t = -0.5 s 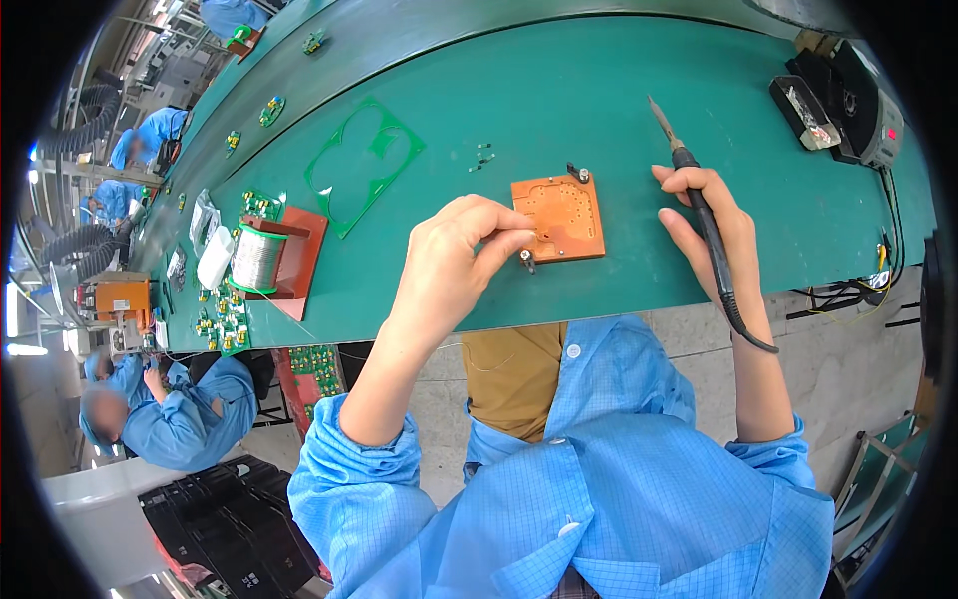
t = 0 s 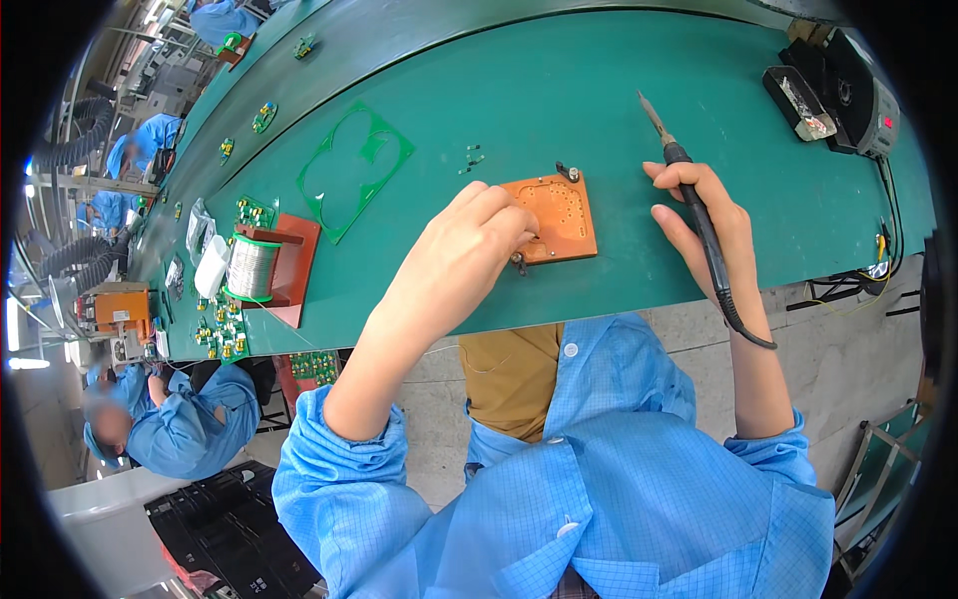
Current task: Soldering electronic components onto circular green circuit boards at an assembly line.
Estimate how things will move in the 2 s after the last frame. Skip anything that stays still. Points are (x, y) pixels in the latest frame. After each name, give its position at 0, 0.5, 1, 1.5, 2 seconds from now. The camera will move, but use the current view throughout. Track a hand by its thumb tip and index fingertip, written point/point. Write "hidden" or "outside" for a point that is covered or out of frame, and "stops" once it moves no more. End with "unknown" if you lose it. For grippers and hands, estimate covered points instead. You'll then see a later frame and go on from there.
black soldering iron: (692, 198) (697, 196) (695, 200) (704, 200) (712, 196)
left hand: (520, 243)/(522, 230) (524, 249)/(532, 236) (533, 272)/(534, 243) (557, 282)/(546, 240) (288, 291)/(272, 284)
right hand: (663, 208)/(669, 183) (669, 206)/(672, 182) (667, 208)/(670, 185) (676, 198)/(669, 174) (686, 187)/(677, 164)

